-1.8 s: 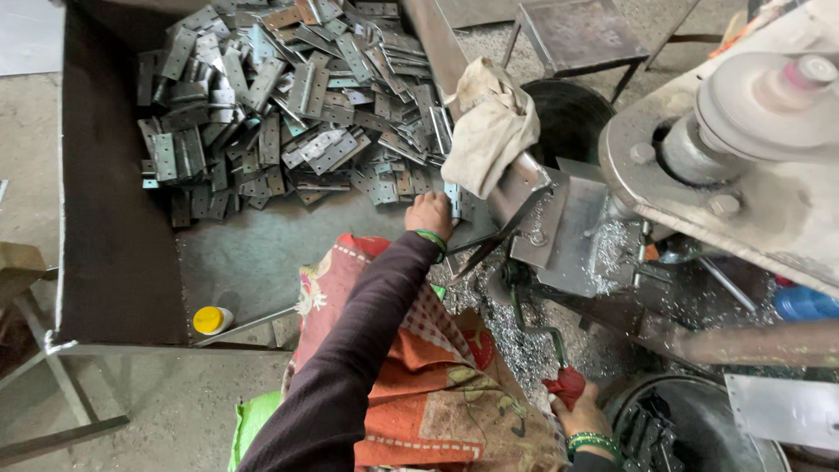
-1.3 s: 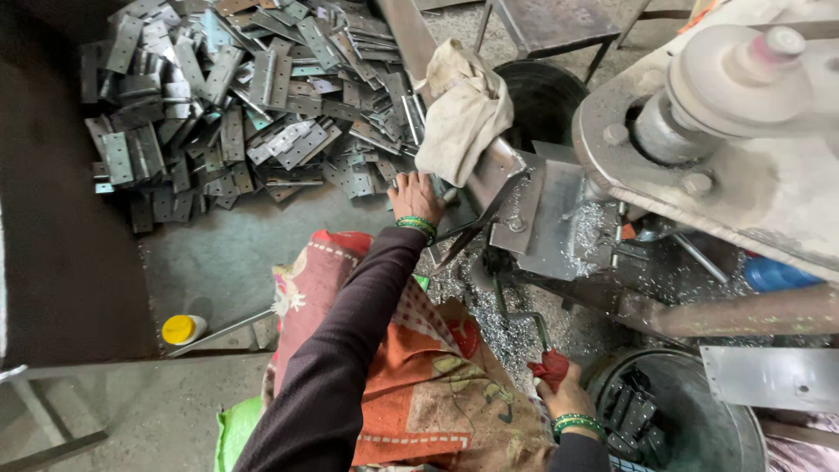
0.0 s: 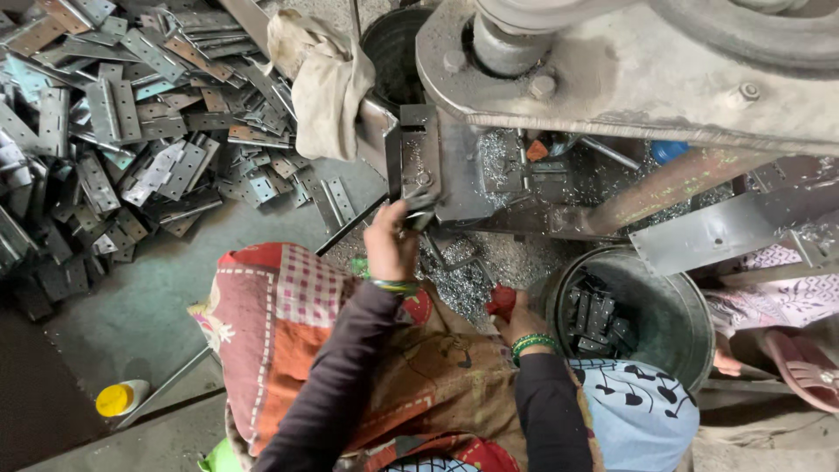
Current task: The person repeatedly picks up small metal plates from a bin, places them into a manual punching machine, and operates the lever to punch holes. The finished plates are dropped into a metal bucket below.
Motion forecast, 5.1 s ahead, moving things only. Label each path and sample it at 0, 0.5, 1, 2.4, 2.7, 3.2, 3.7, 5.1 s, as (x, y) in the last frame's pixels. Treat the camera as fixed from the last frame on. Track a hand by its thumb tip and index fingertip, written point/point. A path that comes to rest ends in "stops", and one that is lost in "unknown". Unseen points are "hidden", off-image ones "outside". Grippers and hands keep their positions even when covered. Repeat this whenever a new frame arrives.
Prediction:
steel hinge plate: (421, 207) (460, 186) (463, 177) (463, 154) (463, 153) (463, 147) (458, 138) (453, 173)
left hand: (425, 223)/(422, 203) (469, 213)/(447, 185) (466, 207)/(456, 176) (456, 182)/(458, 156) (455, 183)/(455, 155) (455, 166)/(458, 143) (476, 166)/(458, 135) (464, 203)/(454, 173)
right hand: (493, 317)/(517, 296) (498, 316)/(525, 291) (501, 316)/(524, 293) (507, 305)/(531, 286) (496, 315)/(519, 297) (511, 313)/(533, 291) (509, 304)/(533, 283) (502, 302)/(531, 273)

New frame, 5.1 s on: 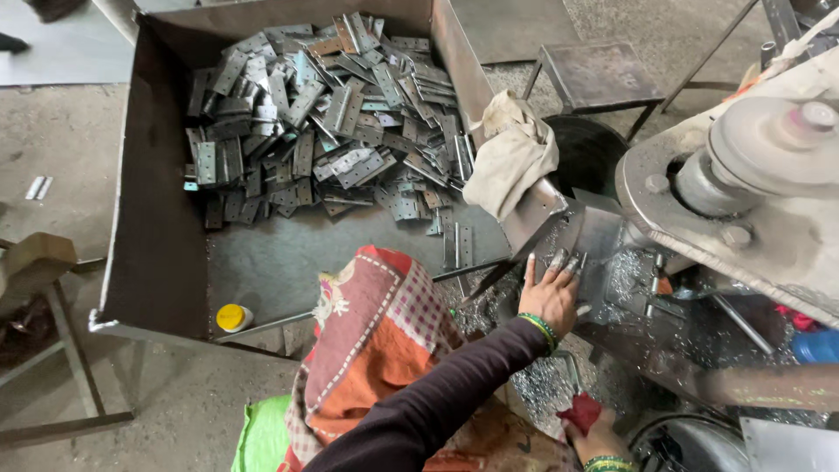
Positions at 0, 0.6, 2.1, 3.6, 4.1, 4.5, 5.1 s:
steel hinge plate: (574, 273) (585, 274) (590, 257) (596, 244) (593, 230) hidden hidden
left hand: (574, 304)/(575, 272) (575, 308)/(580, 276) (583, 280)/(589, 254) (579, 277)/(590, 249) (586, 275)/(590, 248) (526, 289)/(535, 272) (470, 249)/(448, 225)
right hand: (563, 419)/(605, 405) (562, 420)/(597, 415) (575, 411)/(616, 399) (557, 416)/(582, 405) (571, 424)/(602, 418) (554, 418)/(588, 405) (555, 420)/(589, 399)

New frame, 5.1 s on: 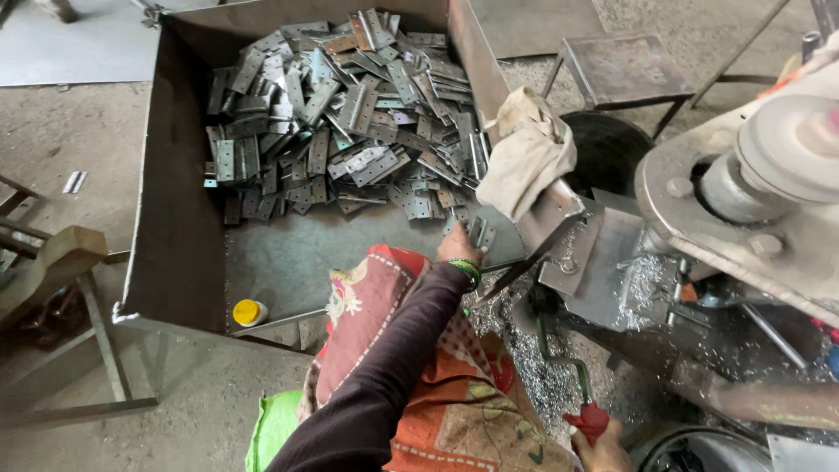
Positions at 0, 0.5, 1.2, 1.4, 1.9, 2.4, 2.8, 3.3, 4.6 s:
crank lever with red cloth grip: (585, 391) (585, 386) (585, 395) (589, 397) (600, 397) (591, 394) (584, 394) stops
steel hinge plate: (477, 235) (531, 268) (588, 294) (601, 292) (607, 281) (583, 294) (599, 278) (571, 281) (607, 284)
left hand: (484, 248)/(463, 224) (528, 282)/(516, 268) (587, 327)/(585, 284) (596, 330)/(594, 282) (608, 318)/(599, 274) (586, 335)/(618, 301) (563, 299)/(597, 284) (565, 310)/(556, 269) (591, 313)/(596, 284)
right hand: (569, 425)/(606, 405) (567, 417)/(600, 395) (574, 429)/(608, 417) (576, 432)/(615, 421) (590, 430)/(630, 435) (581, 428)/(612, 426) (569, 425)/(604, 419) (573, 427)/(608, 418) (568, 433)/(603, 418)

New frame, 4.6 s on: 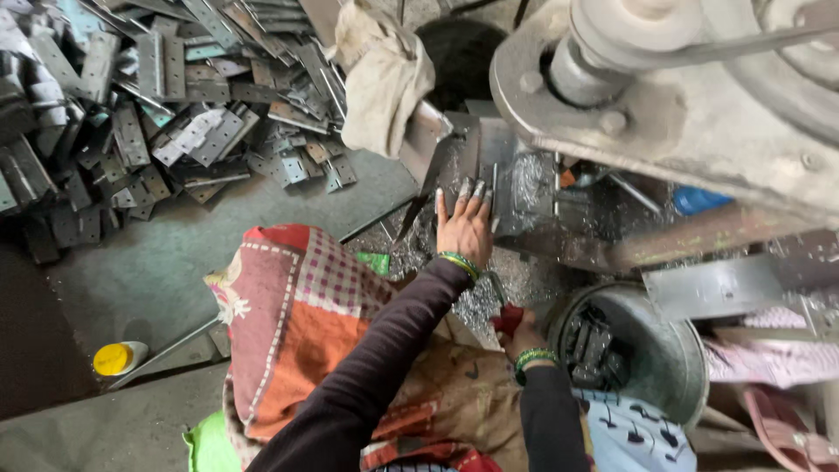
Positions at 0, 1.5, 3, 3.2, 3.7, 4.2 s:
steel hinge plate: (492, 191) (496, 157) (495, 211) (494, 217) (489, 190) (490, 199)
left hand: (486, 223)/(484, 194) (486, 186)/(491, 156) (490, 243)/(483, 210) (479, 229)/(485, 221) (508, 234)/(505, 204) (503, 234)/(485, 193)
right hand: (496, 331)/(521, 308) (520, 329)/(548, 310) (497, 328)/(525, 308) (494, 327)/(521, 305) (494, 334)/(525, 304) (516, 326)/(547, 309)

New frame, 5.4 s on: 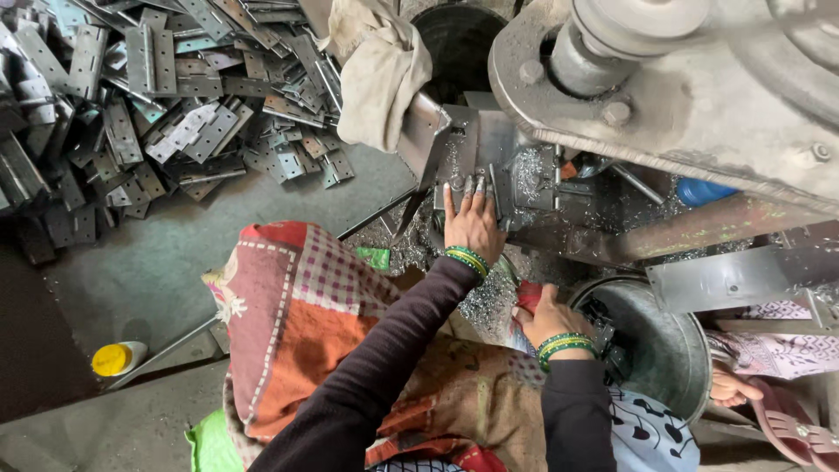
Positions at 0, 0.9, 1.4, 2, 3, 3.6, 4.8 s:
steel hinge plate: (492, 191) (491, 189) (492, 188) (491, 188) (495, 210) (491, 185) (489, 206)
left hand: (502, 234)/(484, 192) (506, 219)/(486, 184) (496, 206)/(487, 182) (506, 212)/(485, 181) (509, 241)/(487, 198) (490, 210)/(486, 182) (496, 236)/(481, 201)
right hand: (519, 313)/(553, 299) (518, 306)/(551, 291) (519, 304)/(551, 290) (523, 320)/(551, 298) (523, 303)/(553, 285) (513, 319)/(544, 302) (516, 297)/(546, 283)

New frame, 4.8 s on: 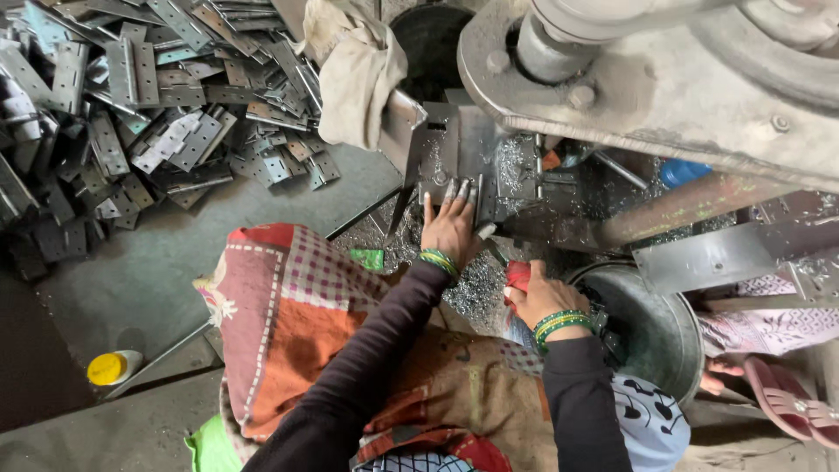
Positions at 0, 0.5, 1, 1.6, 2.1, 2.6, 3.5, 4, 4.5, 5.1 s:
crank lever with red cloth grip: (506, 264) (505, 264) (505, 258) (508, 272) (508, 278) (509, 273) (498, 285) (503, 293) (500, 290) (491, 284)
steel hinge plate: (476, 201) (472, 174) (475, 172) (477, 185) (479, 180) (476, 215) (338, 181) hidden hidden hidden
bluish steel hinge plate: (273, 169) (273, 169) (273, 169) (273, 169) (273, 169) (273, 169) (273, 169) hidden hidden (296, 144)
left hand: (485, 230)/(468, 197) (477, 196)/(465, 172) (478, 209)/(467, 183) (484, 218)/(471, 197) (481, 212)/(472, 191) (477, 251)/(468, 222) (351, 193)/(341, 178) (309, 173)/(301, 161) (291, 159)/(283, 148) (290, 150)/(284, 144)
right hand: (508, 289)/(536, 273) (513, 293)/(536, 274) (510, 281)/(538, 265) (512, 298)/(540, 283) (512, 304)/(541, 290) (511, 295)/(539, 281) (498, 321)/(522, 299) (501, 327)/(525, 303) (500, 325)/(524, 307) (492, 319)/(518, 299)

